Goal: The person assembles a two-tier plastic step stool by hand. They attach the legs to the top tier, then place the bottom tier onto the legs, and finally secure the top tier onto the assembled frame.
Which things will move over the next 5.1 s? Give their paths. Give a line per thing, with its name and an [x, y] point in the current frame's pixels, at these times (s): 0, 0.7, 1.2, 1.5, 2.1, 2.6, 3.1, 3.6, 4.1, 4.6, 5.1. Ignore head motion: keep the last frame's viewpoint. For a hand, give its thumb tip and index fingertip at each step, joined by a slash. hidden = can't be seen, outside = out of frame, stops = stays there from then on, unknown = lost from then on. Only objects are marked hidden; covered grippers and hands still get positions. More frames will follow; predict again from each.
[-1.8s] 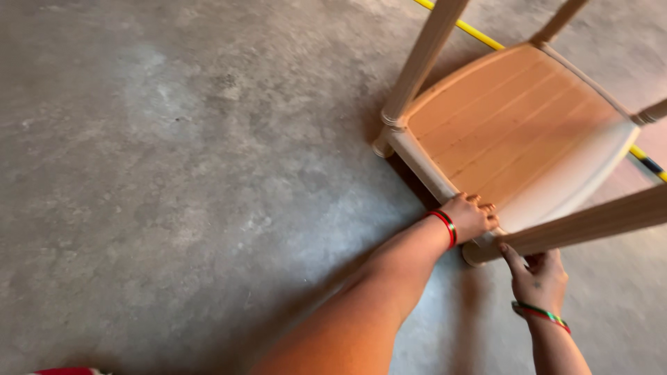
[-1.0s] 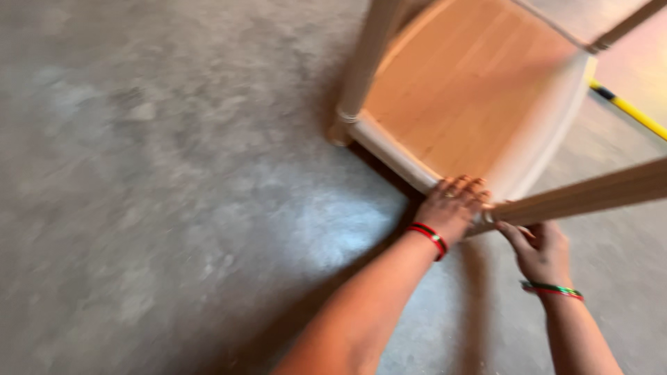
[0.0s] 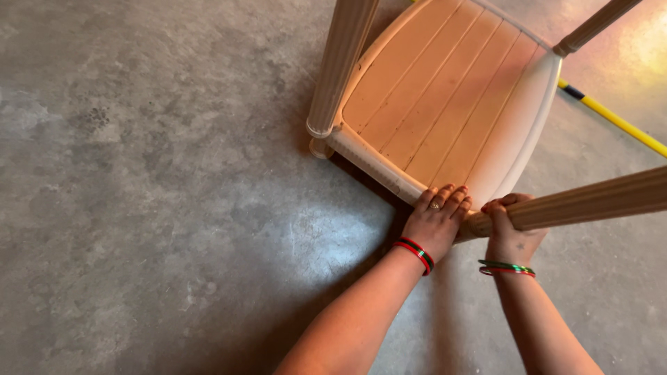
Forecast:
tan plastic stool bottom tier with short feet: [446, 109] [456, 101] [469, 109] [432, 103] [424, 111] [422, 99] [389, 113] [380, 99] [350, 105] [345, 99] [312, 107]
beige plastic stool top tier with four ribbed legs: [589, 203] [656, 119] outside outside outside outside outside outside outside outside outside
left hand: [457, 219]/[467, 196] [456, 220]/[469, 199] [473, 271]/[468, 215] [420, 236]/[409, 201] [361, 234]/[360, 201] [396, 181]/[396, 156] [315, 194]/[325, 168] [363, 178]/[368, 152] [414, 179]/[415, 157] [413, 182]/[422, 159] [421, 211]/[433, 185]
right hand: [495, 206]/[502, 205] [490, 202]/[496, 203] [477, 227]/[479, 220] [406, 231]/[415, 199] [398, 222]/[403, 175] [398, 223]/[409, 174] [410, 221]/[412, 176] [408, 215]/[410, 169] [416, 210]/[427, 170] [421, 224]/[433, 180] [458, 245]/[490, 223]

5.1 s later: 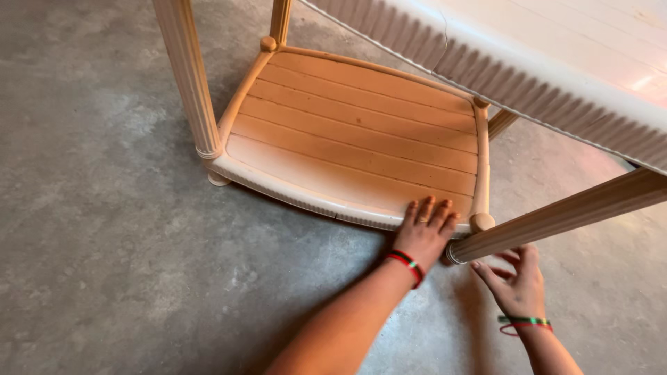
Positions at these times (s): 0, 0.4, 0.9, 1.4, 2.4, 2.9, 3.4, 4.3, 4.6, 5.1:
tan plastic stool bottom tier with short feet: [354, 138] [354, 137] [351, 141] [351, 139] [354, 138] [377, 128] [378, 121] [376, 126] [359, 119] [338, 119]
beige plastic stool top tier with four ribbed legs: [521, 52] [540, 44] [545, 28] [559, 24] [588, 33] [598, 33] [606, 37] [550, 10] outside outside
left hand: [443, 232]/[455, 209] [435, 245]/[460, 212] [435, 245]/[458, 212] [434, 248]/[456, 213] [446, 232]/[457, 215] [420, 222]/[436, 218] [435, 228]/[442, 207] [423, 239]/[432, 213] [372, 227]/[376, 208] [381, 270]/[383, 242]
right hand: [477, 263]/[507, 245] [496, 250]/[519, 232] [508, 236]/[531, 219] [505, 220]/[528, 201] [489, 221]/[523, 199] [457, 233]/[472, 217] [452, 227]/[475, 219] [426, 230]/[453, 222] [379, 236]/[400, 225] [384, 240]/[380, 210]

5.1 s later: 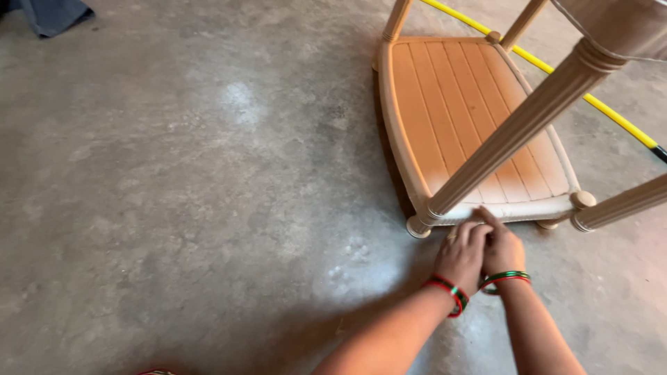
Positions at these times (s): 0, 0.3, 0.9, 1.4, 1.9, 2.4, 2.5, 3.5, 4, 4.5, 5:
tan plastic stool bottom tier with short feet: [469, 125] [467, 126] [458, 131] [458, 125] [453, 126] [455, 124] [455, 125] [501, 143] [499, 128] [500, 122] [493, 112]
beige plastic stool top tier with four ribbed legs: [615, 29] [619, 43] [563, 73] [599, 47] [590, 47] [571, 43] [568, 43] outside [640, 42] [568, 175] [546, 127]
left hand: [479, 252]/[488, 230] [491, 219]/[493, 201] [479, 217]/[497, 203] [442, 205]/[463, 196] [495, 209]/[508, 193] [496, 209]/[509, 193] [494, 211]/[507, 193] [465, 217]/[487, 217] [470, 242]/[492, 210] [474, 229]/[487, 207] [467, 199]/[460, 178]
right hand: [480, 234]/[481, 208] [497, 245]/[513, 210] [488, 244]/[513, 211] [515, 238]/[549, 227] [529, 219]/[549, 218] [535, 208]/[553, 205] [531, 204]/[551, 201] [491, 227]/[518, 226] [482, 230]/[494, 221] [471, 217]/[491, 211] [471, 223]/[470, 204]

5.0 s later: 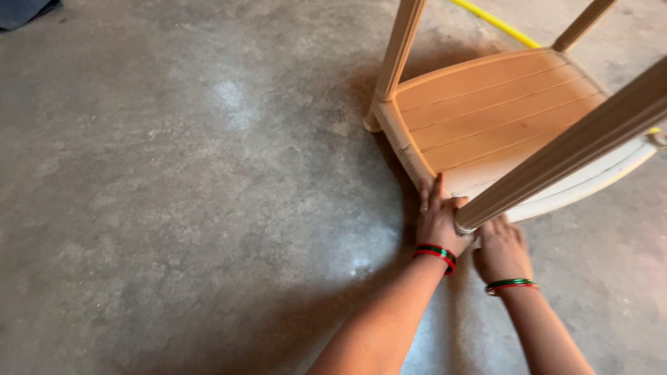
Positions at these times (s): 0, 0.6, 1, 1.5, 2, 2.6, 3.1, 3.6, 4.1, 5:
tan plastic stool bottom tier with short feet: [511, 125] [483, 129] [489, 139] [499, 140] [499, 148] [491, 170] [481, 163] [483, 168] [498, 176] [521, 179]
beige plastic stool top tier with four ribbed legs: [573, 146] [512, 111] [497, 81] [491, 71] [489, 26] [557, 37] [657, 61] [621, 34] [609, 65] outside
left hand: [476, 225]/[469, 200] [430, 217]/[431, 189] [416, 238]/[409, 211] [481, 202]/[483, 179] [475, 219]/[490, 200] [515, 249]/[526, 230] [517, 246]/[537, 232] [536, 252]/[557, 235] [586, 286]/[617, 265] [537, 274]/[559, 262]
right hand: [481, 250]/[480, 229] [469, 205]/[476, 194] [444, 212]/[453, 194] [493, 231]/[515, 198] [483, 239]/[497, 208] [554, 258]/[556, 237] [545, 257]/[552, 237] [631, 302]/outside [635, 288]/[661, 284] [587, 309]/[619, 308]

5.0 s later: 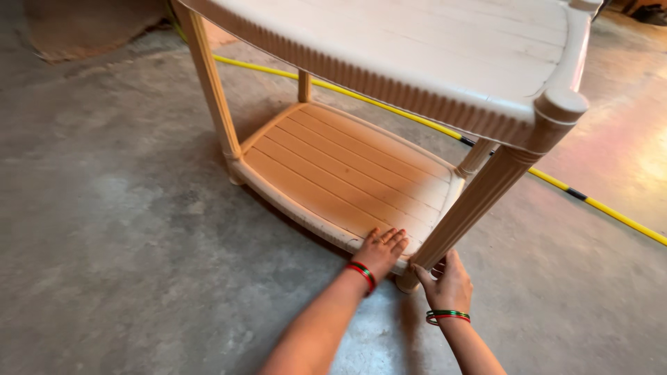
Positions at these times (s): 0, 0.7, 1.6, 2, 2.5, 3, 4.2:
tan plastic stool bottom tier with short feet: [346, 182] [335, 174] [340, 163] [345, 165] [338, 159] [345, 160] [350, 167]
beige plastic stool top tier with four ribbed legs: [417, 52] [410, 57] [375, 184] [332, 165] [328, 136] [329, 118] [402, 75]
left hand: [394, 253]/[406, 236] [378, 268]/[347, 238] [350, 236]/[307, 205] [324, 244]/[302, 228] [374, 237]/[370, 218] [391, 217]/[394, 198] [395, 242]/[412, 211]
right hand: [414, 265]/[435, 255] [379, 267]/[387, 248] [351, 255]/[362, 240] [321, 254]/[322, 226] [387, 249]/[386, 221] [424, 242]/[456, 227] [443, 211]/[464, 207]

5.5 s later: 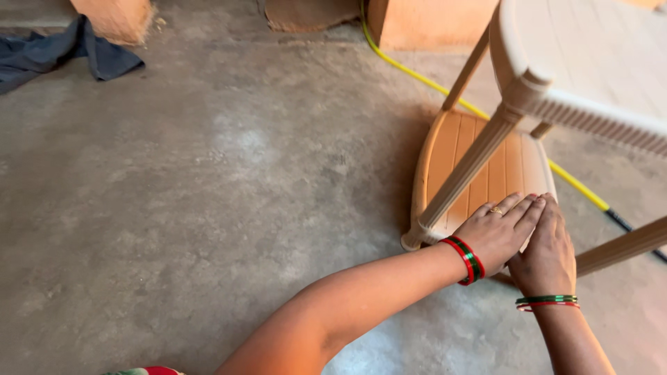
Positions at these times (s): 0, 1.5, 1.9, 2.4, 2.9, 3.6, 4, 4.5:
tan plastic stool bottom tier with short feet: [485, 177] [485, 177] [485, 177] [485, 177] [485, 177] [431, 190] [413, 183] [399, 174]
beige plastic stool top tier with four ribbed legs: [589, 63] [579, 75] [573, 64] [567, 74] [558, 72] [537, 74] [512, 73] [490, 59]
left hand: [513, 246]/[537, 198] [467, 172]/[464, 122] [465, 159]/[465, 137] [453, 137]/[462, 154] [447, 157]/[450, 123] [476, 105]/[485, 92] [463, 97]/[462, 86] [466, 103]/[483, 93]
right hand: [511, 232]/[547, 192] [470, 62]/[513, 37] [454, 55]/[497, 24] [465, 60]/[511, 37] [463, 101]/[491, 78] [503, 143]/[520, 103] [534, 143]/[539, 123] [516, 141]/[522, 114]

